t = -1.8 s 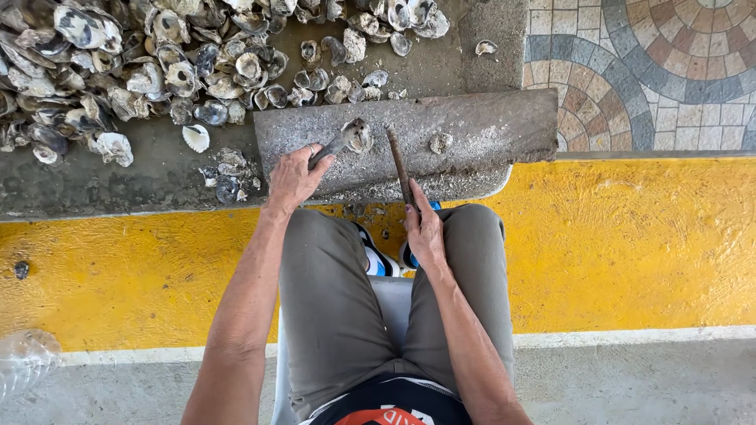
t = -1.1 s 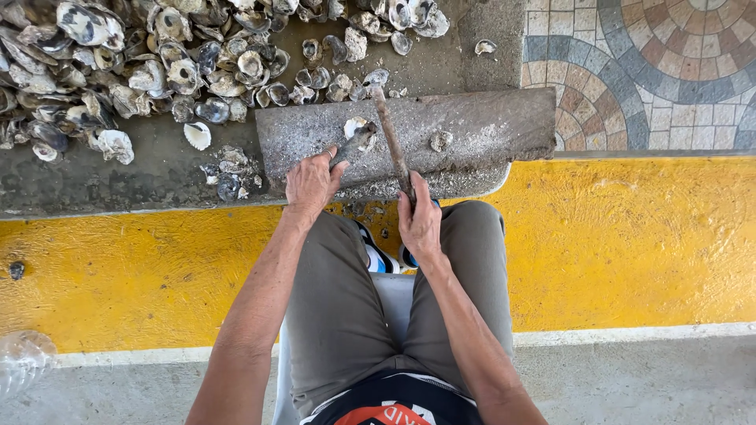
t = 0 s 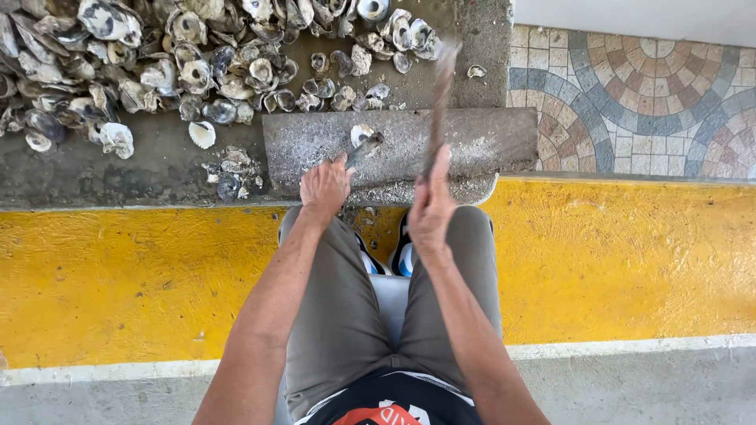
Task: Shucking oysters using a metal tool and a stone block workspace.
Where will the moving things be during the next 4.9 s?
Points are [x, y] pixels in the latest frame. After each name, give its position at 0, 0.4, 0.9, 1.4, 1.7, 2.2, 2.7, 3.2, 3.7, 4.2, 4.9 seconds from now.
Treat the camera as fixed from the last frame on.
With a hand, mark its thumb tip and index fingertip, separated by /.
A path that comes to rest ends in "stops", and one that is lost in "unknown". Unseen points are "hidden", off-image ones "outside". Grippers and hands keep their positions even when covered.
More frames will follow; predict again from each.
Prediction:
grey-handled spike tool: [357, 155] [353, 149] [323, 146] [332, 146] [331, 144] [334, 148] [314, 153] [316, 150] [317, 150] [335, 165] [326, 134]
rusty metal rod: [437, 124] [393, 161] [402, 162] [384, 156] [389, 150] [384, 150] [392, 162] [386, 169] [378, 167] [392, 173] [395, 174]
white oyster shell: [363, 137] [363, 137] [365, 113] [359, 110] [356, 108] [356, 113] [351, 114] [354, 121] [348, 121] [355, 138] [355, 140]
left hand: [350, 168]/[340, 160] [347, 164]/[338, 155] [321, 138]/[338, 157] [322, 140]/[348, 160] [321, 142]/[346, 163] [324, 144]/[344, 164] [310, 144]/[328, 167] [311, 144]/[329, 167] [312, 145]/[330, 169] [338, 176]/[329, 162] [344, 143]/[330, 148]
right hand: [415, 176]/[431, 147] [403, 192]/[408, 165] [397, 210]/[410, 181] [398, 200]/[412, 168] [401, 193]/[413, 161] [393, 202]/[401, 167] [391, 204]/[401, 174] [389, 210]/[397, 178] [387, 211]/[394, 180] [394, 210]/[402, 181] [396, 210]/[405, 184]

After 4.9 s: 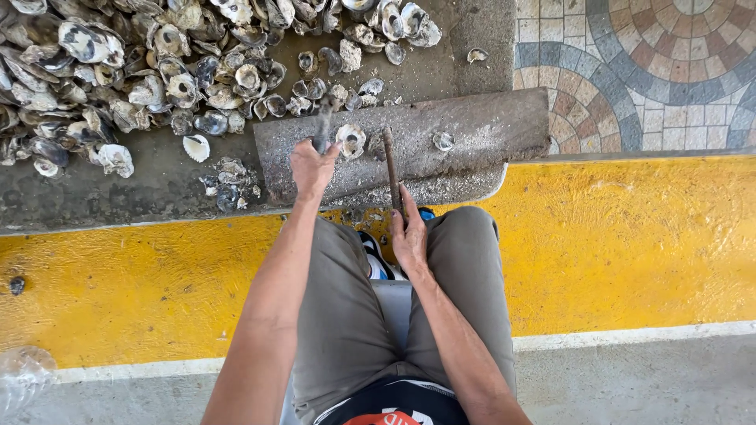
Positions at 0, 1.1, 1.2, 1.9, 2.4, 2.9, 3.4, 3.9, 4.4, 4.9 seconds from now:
grey-handled spike tool: [321, 137] [335, 147] [330, 145] [329, 151] [351, 165] [394, 171] [404, 173] [410, 170] [427, 172] [390, 174]
rusty metal rod: [392, 175] [380, 171] [379, 169] [378, 163] [370, 160] [372, 159] [379, 160] [380, 159] [389, 187] [377, 160]
white oyster shell: [351, 141] [337, 141] [339, 141] [343, 143] [331, 144] [336, 140] [300, 166] hidden hidden hidden
grey-white oyster shell: [379, 146] [379, 146] [379, 146] [379, 146] [379, 146] [379, 146] [379, 146] [379, 146] [392, 133] [345, 154]
left hand: [340, 145]/[326, 151] [347, 154]/[338, 149] [340, 153]/[329, 150] [340, 155]/[338, 153] [357, 168]/[354, 164] [329, 150]/[323, 151] [287, 168]/[286, 167] [178, 43]/[180, 50] [395, 147]/[387, 141] [336, 157]/[333, 151]
right hand: [395, 213]/[403, 185] [383, 202]/[393, 195] [383, 201]/[392, 195] [379, 200]/[393, 188] [374, 197]/[384, 180] [382, 199]/[385, 194] [390, 196]/[391, 189] [395, 193]/[397, 189] [409, 191]/[413, 186] [386, 203]/[389, 195]

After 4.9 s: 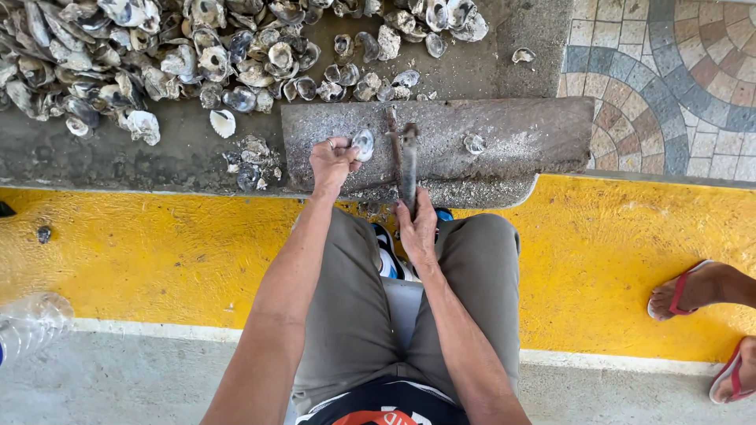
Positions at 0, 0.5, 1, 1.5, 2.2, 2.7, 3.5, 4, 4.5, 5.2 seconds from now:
grey-handled spike tool: [408, 172] [337, 165] [301, 174] [327, 174] [342, 156] [349, 149] stops
rusty metal rod: [396, 156] [394, 154] [399, 163] [427, 152] [414, 167] [404, 164] [394, 142] [397, 147] [383, 159] [393, 174]
left hand: [353, 147]/[351, 141] [343, 153]/[347, 157] [310, 163]/[314, 183] [339, 156]/[341, 180] [344, 155]/[346, 158] [352, 155]/[352, 158] [360, 162]/[351, 153] stops
right hand: [400, 201]/[404, 193] [376, 205]/[381, 184] [398, 207]/[409, 188] [419, 193]/[421, 189] [406, 208]/[409, 206] [407, 201]/[405, 195] [402, 196]/[411, 163] [398, 199]/[404, 171] [399, 200]/[400, 167] [398, 211]/[407, 180]

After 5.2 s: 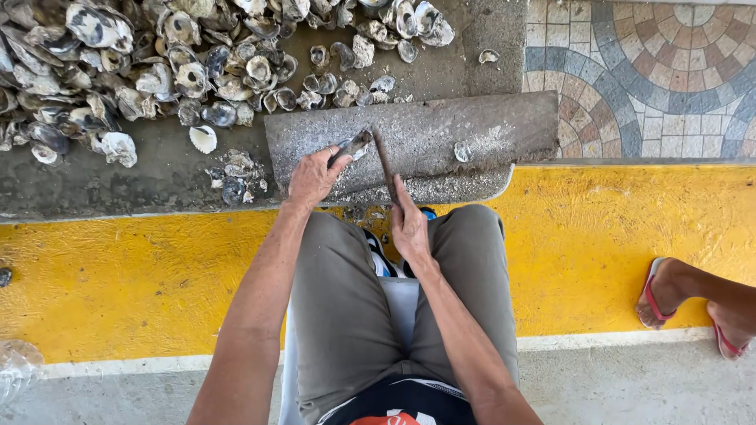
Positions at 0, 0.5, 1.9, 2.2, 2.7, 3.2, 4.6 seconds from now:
grey-handled spike tool: [343, 152] [341, 149] [343, 154] [351, 158] [353, 153] [338, 150] [357, 129]
rusty metal rod: [386, 169] [376, 142] [395, 158] [390, 181] [390, 181] [393, 157] [399, 174]
grey-white oyster shell: [357, 148] [357, 148] [357, 148] [356, 144] [358, 142] [374, 115] [398, 139]
left hand: [350, 160]/[345, 156] [351, 161]/[342, 155] [351, 156]/[341, 155] [355, 161]/[345, 153] [359, 155]/[348, 149] [327, 133]/[352, 154] [380, 139]/[368, 144]
right hand: [394, 204]/[400, 173] [393, 192]/[395, 155] [397, 195]/[405, 161] [391, 215]/[401, 185] [392, 212]/[401, 183] [396, 203]/[408, 172] [399, 201]/[410, 173]

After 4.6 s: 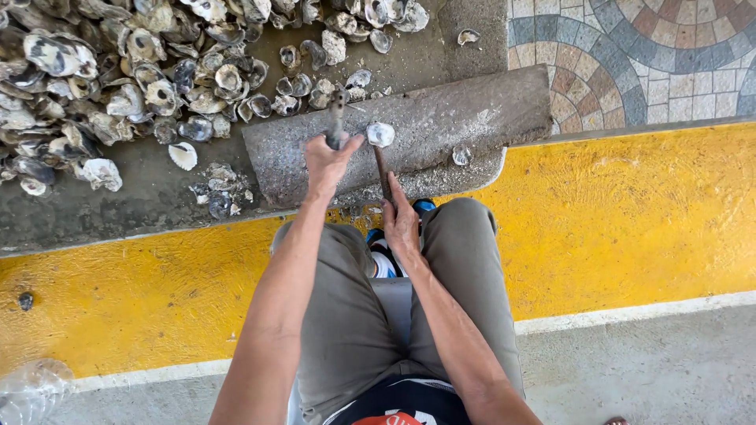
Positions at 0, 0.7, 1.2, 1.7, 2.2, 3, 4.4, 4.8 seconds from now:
grey-handled spike tool: [334, 130] [293, 145] [236, 224] [246, 197] [243, 188] [314, 158] [328, 154] [326, 155]
rusty metal rod: [383, 174] [398, 164] [567, 129] [561, 164] [554, 178] [576, 168] [351, 145] [347, 143]
grey-white oyster shell: [380, 135] [333, 149] stops
grey-brown wooden plank: [398, 131] [398, 131] [398, 131] [393, 142] stops
left hand: [359, 138]/[348, 143] [312, 152]/[310, 152] [253, 215]/[252, 215] [265, 201]/[264, 199] [258, 196]/[254, 197] [321, 159]/[320, 162] [333, 160]/[321, 154] [336, 160]/[323, 163]
right hand: [386, 201]/[394, 171] [398, 202]/[403, 178] [558, 158]/[568, 140] [565, 185]/[569, 165] [556, 201]/[563, 182] [565, 209]/[575, 188] [381, 195]/[374, 162] [379, 195]/[370, 160]

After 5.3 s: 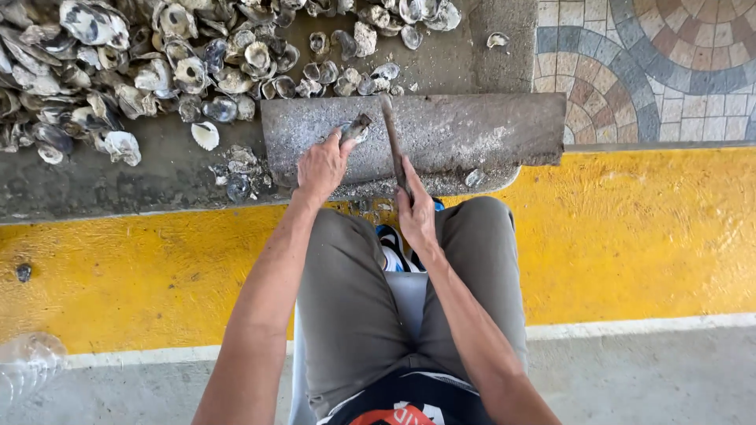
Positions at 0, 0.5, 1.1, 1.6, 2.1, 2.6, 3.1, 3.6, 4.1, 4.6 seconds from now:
grey-handled spike tool: [346, 137] [332, 152] [347, 160] [339, 132] [355, 140] [354, 136] [355, 139] [344, 134] [335, 164] [357, 168]
rusty metal rod: [395, 148] [397, 155] [394, 153] [408, 142] [375, 147] [372, 143] [402, 111] [401, 148] [395, 145] hidden
grey-white oyster shell: [356, 133] [373, 117] [364, 122] [358, 135] [358, 135] [358, 135] [358, 135] [361, 134] [367, 127] [383, 127]
left hand: [353, 140]/[340, 137] [325, 124]/[342, 148] [339, 140]/[355, 157] [338, 127]/[344, 148] [360, 145]/[350, 145] [360, 142]/[352, 137] [360, 147]/[351, 141] [343, 137]/[342, 152] [325, 136]/[342, 163] [348, 140]/[367, 168]
right hand: [402, 191]/[409, 156] [400, 195]/[410, 156] [404, 192]/[408, 155] [412, 190]/[422, 155] [398, 187]/[393, 160] [398, 189]/[390, 156] [417, 175]/[419, 142] [407, 189]/[413, 160] [406, 196]/[404, 158] [370, 154]/[396, 105]

